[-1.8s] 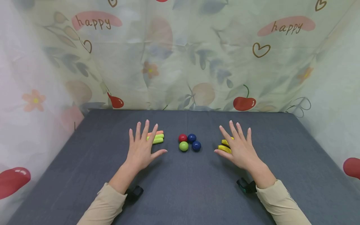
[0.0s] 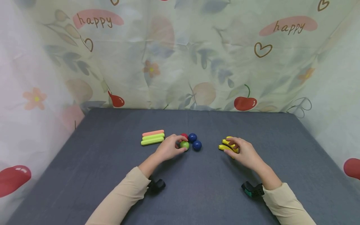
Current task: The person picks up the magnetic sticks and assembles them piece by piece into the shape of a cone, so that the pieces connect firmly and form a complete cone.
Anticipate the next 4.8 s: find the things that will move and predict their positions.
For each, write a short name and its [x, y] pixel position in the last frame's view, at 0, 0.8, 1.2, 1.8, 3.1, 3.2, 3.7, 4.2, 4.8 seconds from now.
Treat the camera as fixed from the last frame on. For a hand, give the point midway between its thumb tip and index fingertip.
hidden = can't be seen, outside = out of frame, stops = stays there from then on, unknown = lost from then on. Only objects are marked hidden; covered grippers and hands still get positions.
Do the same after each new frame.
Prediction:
green magnetic ball: [184, 146] [182, 148] [181, 149] [189, 155] [189, 161] [189, 161] [189, 161] [192, 162] [197, 165]
curved yellow magnetic stick: [228, 149] [227, 150] [225, 151] [208, 156] [203, 156] [202, 156] [202, 172] [197, 178] [190, 180]
left hand: [187, 145] [183, 146] [182, 148] [189, 152] [191, 157] [191, 157] [191, 157] [192, 158] [191, 162]
right hand: [224, 144] [224, 148] [221, 149] [206, 156] [199, 155] [199, 156] [197, 165] stops

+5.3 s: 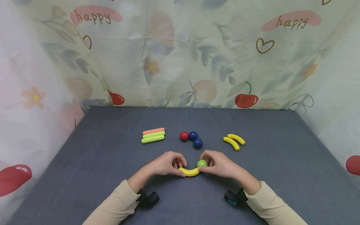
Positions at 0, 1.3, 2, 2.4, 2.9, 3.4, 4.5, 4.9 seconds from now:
green magnetic ball: [202, 165] [200, 174] [200, 174] [200, 174] [200, 174] [200, 174] [206, 172] [208, 169]
curved yellow magnetic stick: [232, 142] [231, 141] [230, 143] [225, 145] [213, 156] [211, 161] [206, 158] [203, 155]
left hand: [185, 168] [185, 161] [184, 161] [184, 161] [184, 161] [184, 161] [187, 167] [188, 172]
right hand: [199, 164] [228, 141] [231, 145] [225, 148] [211, 157] [208, 163] [203, 161] [205, 160]

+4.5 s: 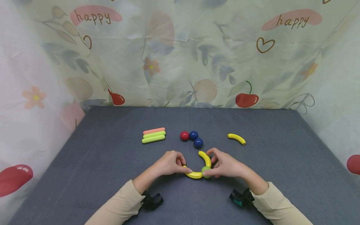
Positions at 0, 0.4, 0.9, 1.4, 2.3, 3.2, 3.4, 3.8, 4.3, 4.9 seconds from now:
green magnetic ball: [206, 172] [209, 168] [210, 164] stops
red magnetic ball: [184, 136] [184, 136] [184, 136] [184, 136] [184, 136] [182, 148] [181, 154] [182, 160] [185, 158] [185, 157]
curved yellow magnetic stick: [192, 175] [196, 176] [202, 177] [204, 178] [205, 178] [205, 178] [205, 178] [205, 178] [204, 179] [202, 179]
curved yellow magnetic stick: [206, 158] [203, 155] [199, 155] stops
left hand: [187, 167] [189, 171] [192, 176] [192, 170] [185, 134] [181, 147] [181, 153] [182, 157] [184, 157] [185, 155]

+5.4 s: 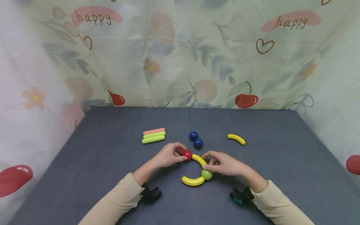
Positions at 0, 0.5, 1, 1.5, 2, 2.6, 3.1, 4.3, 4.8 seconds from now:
green magnetic ball: [207, 174] [202, 181] [194, 186] [190, 184] [189, 180] [181, 178] stops
red magnetic ball: [187, 155] [192, 156] [198, 159] [204, 161] [207, 161] [207, 169] stops
curved yellow magnetic stick: [192, 182] [185, 182] [179, 178] [180, 172] [181, 168] [181, 163] stops
curved yellow magnetic stick: [200, 161] [202, 166] [203, 175] [204, 177] [204, 177] [197, 182] stops
curved yellow magnetic stick: [237, 138] [237, 138] [237, 138] [237, 138] [237, 138] [237, 138] [237, 138] [236, 138] [230, 142]
left hand: [186, 153] [190, 153] [194, 155] [187, 154] [182, 161] stops
right hand: [202, 161] [203, 164] [199, 157] [203, 160] [204, 159] [205, 167] [218, 145] [233, 138] [227, 140]

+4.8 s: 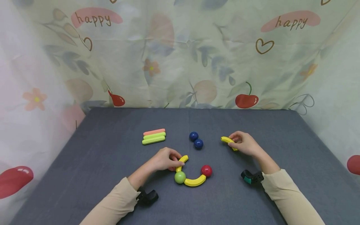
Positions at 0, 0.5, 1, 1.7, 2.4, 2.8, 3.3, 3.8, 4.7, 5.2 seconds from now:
green magnetic ball: [180, 178] [180, 178] [180, 178] [180, 178] [182, 178] [184, 179] [188, 180] [194, 184] [203, 186] [203, 186]
red magnetic ball: [206, 171] [206, 171] [206, 171] [207, 171] [207, 170] [210, 170] [212, 169] [214, 167] [217, 163] [217, 163]
curved yellow magnetic stick: [181, 162] [181, 163] [181, 163] [181, 163] [182, 163] [182, 164] [181, 167] [183, 174] [188, 179] [187, 179]
curved yellow magnetic stick: [196, 182] [196, 182] [196, 182] [196, 182] [198, 182] [200, 183] [204, 183] [211, 183] [217, 180] [217, 180]
curved yellow magnetic stick: [231, 142] [220, 148] [215, 156] [213, 157] [212, 157] [211, 156] [208, 156] [205, 156] stops
left hand: [183, 160] [183, 160] [183, 160] [183, 160] [184, 161] [183, 160] [183, 161] [183, 166] [184, 171] [191, 146]
right hand: [227, 140] [217, 146] [212, 153] [209, 156] [206, 157] [206, 158] [208, 160] stops

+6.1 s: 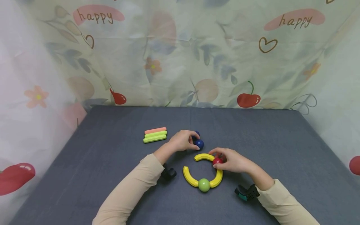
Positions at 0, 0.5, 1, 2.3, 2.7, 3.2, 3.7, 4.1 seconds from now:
green magnetic ball: [204, 185] [204, 185] [204, 185] [201, 185] [196, 181] [194, 177] stops
red magnetic ball: [218, 162] [218, 162] [218, 163] [215, 163] [212, 162] [211, 158] stops
blue magnetic ball: [199, 144] [192, 149] [188, 160] [189, 159] [187, 155] [186, 152] stops
curved yellow magnetic stick: [188, 178] [188, 178] [188, 178] [187, 176] [184, 171] [183, 168] stops
curved yellow magnetic stick: [218, 179] [218, 179] [218, 179] [215, 179] [210, 177] [209, 173] stops
curved yellow magnetic stick: [205, 156] [205, 156] [205, 156] [202, 156] [200, 153] [200, 150] stops
left hand: [199, 143] [192, 147] [187, 158] [189, 157] [186, 153] stops

